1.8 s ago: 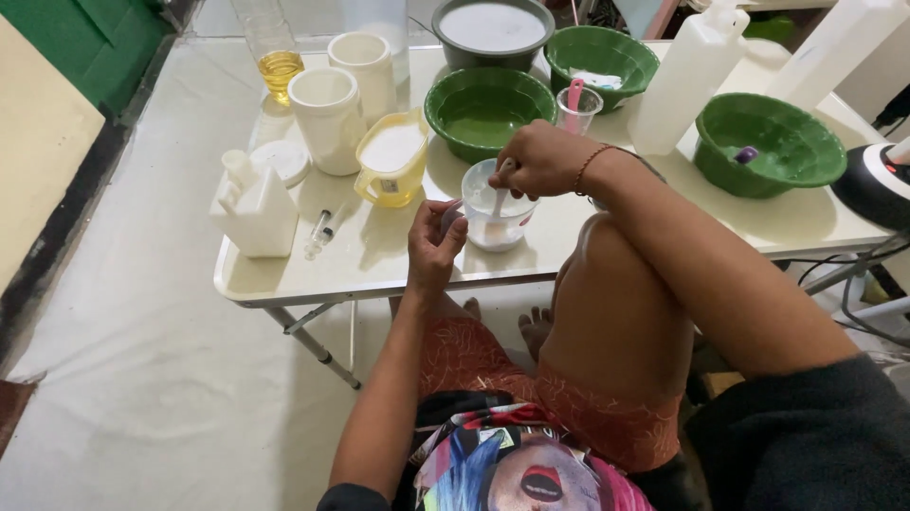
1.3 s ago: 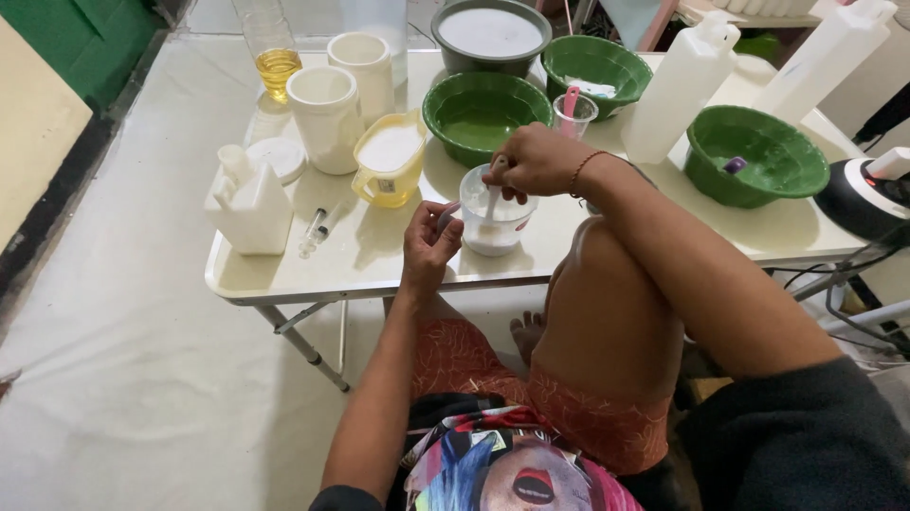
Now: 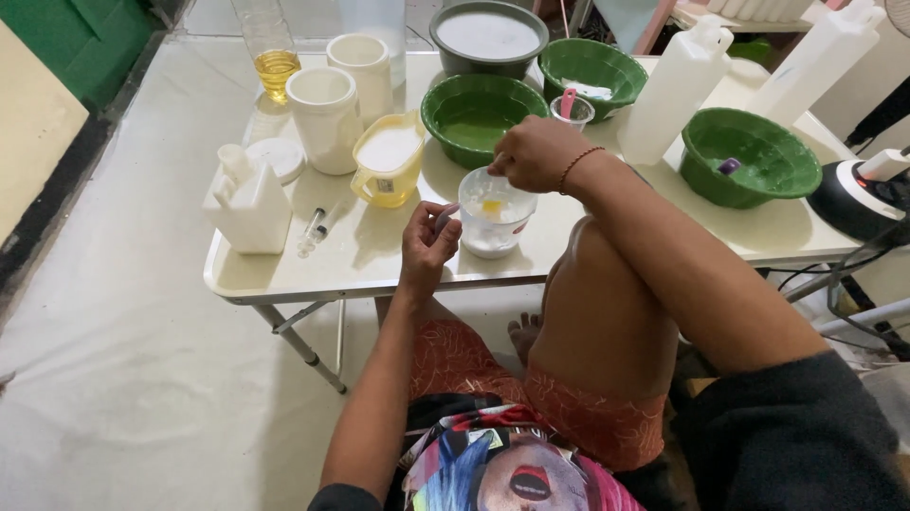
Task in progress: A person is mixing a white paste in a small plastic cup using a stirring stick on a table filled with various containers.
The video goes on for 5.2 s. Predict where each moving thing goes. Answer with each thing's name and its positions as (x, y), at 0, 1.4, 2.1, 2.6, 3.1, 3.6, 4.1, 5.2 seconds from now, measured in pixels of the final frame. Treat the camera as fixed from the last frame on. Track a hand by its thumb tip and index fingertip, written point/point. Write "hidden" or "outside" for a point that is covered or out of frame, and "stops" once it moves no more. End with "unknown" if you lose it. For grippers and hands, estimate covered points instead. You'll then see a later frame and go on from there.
small yellow-tipped spatula: (498, 185) (508, 190) (487, 176) (504, 180) (493, 198) (493, 196) (491, 166) (497, 177)
right hand: (501, 165)/(497, 178) (500, 164)/(510, 168) (486, 149)/(499, 170) (495, 150)/(503, 159) (490, 164)/(509, 182) (492, 166)/(496, 177) (493, 128)/(492, 144) (496, 141)/(497, 156)

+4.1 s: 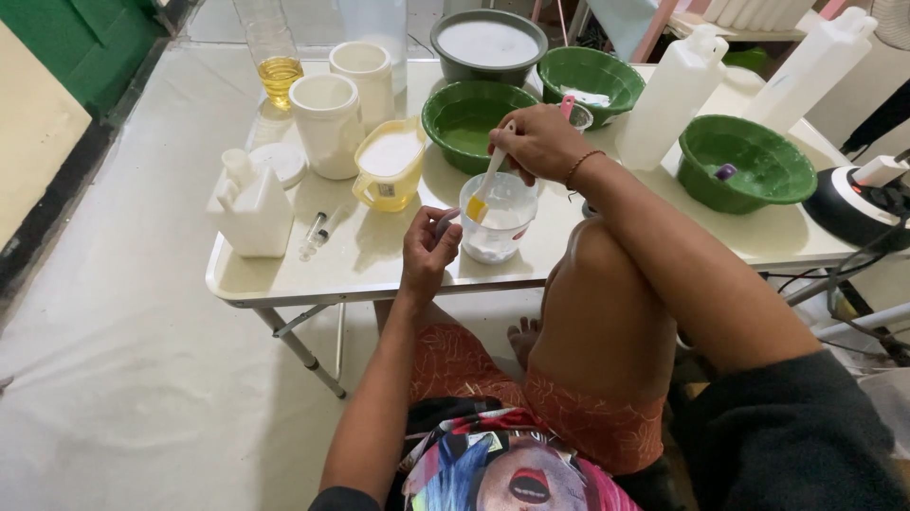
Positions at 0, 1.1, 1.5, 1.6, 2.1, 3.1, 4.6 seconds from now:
small yellow-tipped spatula: (491, 172) (497, 182) (495, 186) (491, 193) (490, 193) (514, 218) (485, 201)
left hand: (456, 225)/(457, 218) (456, 226)/(457, 218) (457, 226)/(456, 219) (456, 226)/(458, 219) (457, 227)/(455, 219) (478, 239)/(472, 234) (456, 224)/(456, 217)
right hand: (493, 134)/(492, 150) (496, 147)/(497, 161) (494, 165)/(487, 164) (492, 172)/(483, 171) (493, 181)/(498, 183) (510, 204)/(512, 199) (479, 185)/(473, 191)

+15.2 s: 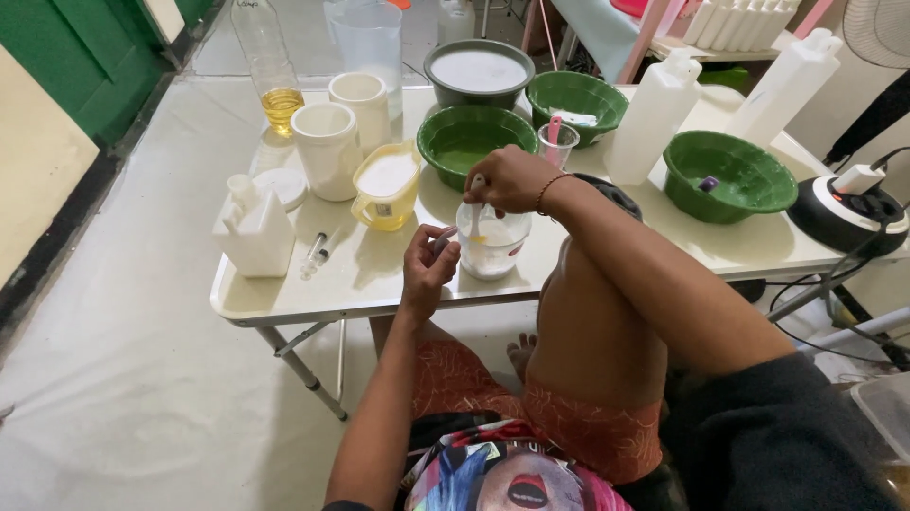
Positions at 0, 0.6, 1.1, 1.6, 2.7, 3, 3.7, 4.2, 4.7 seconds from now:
small yellow-tipped spatula: (476, 210) (479, 207) (483, 222) (496, 208) (489, 214) (488, 212) (492, 225) (471, 219) (492, 214)
right hand: (472, 197)/(465, 199) (476, 183)/(471, 196) (478, 195)/(478, 210) (488, 181)/(493, 189) (474, 197)/(485, 203) (472, 197)/(483, 201) (474, 202)/(483, 207) (465, 202)/(471, 220) (484, 188)/(484, 199)

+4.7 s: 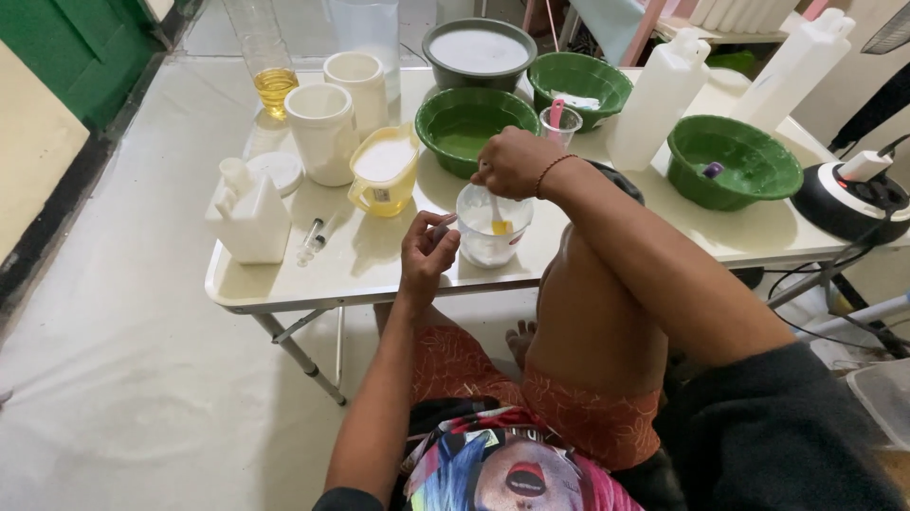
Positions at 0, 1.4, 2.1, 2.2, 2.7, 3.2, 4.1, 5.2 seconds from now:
small yellow-tipped spatula: (492, 200) (485, 198) (481, 202) (475, 191) (478, 202) (483, 204) (476, 201) (492, 201)

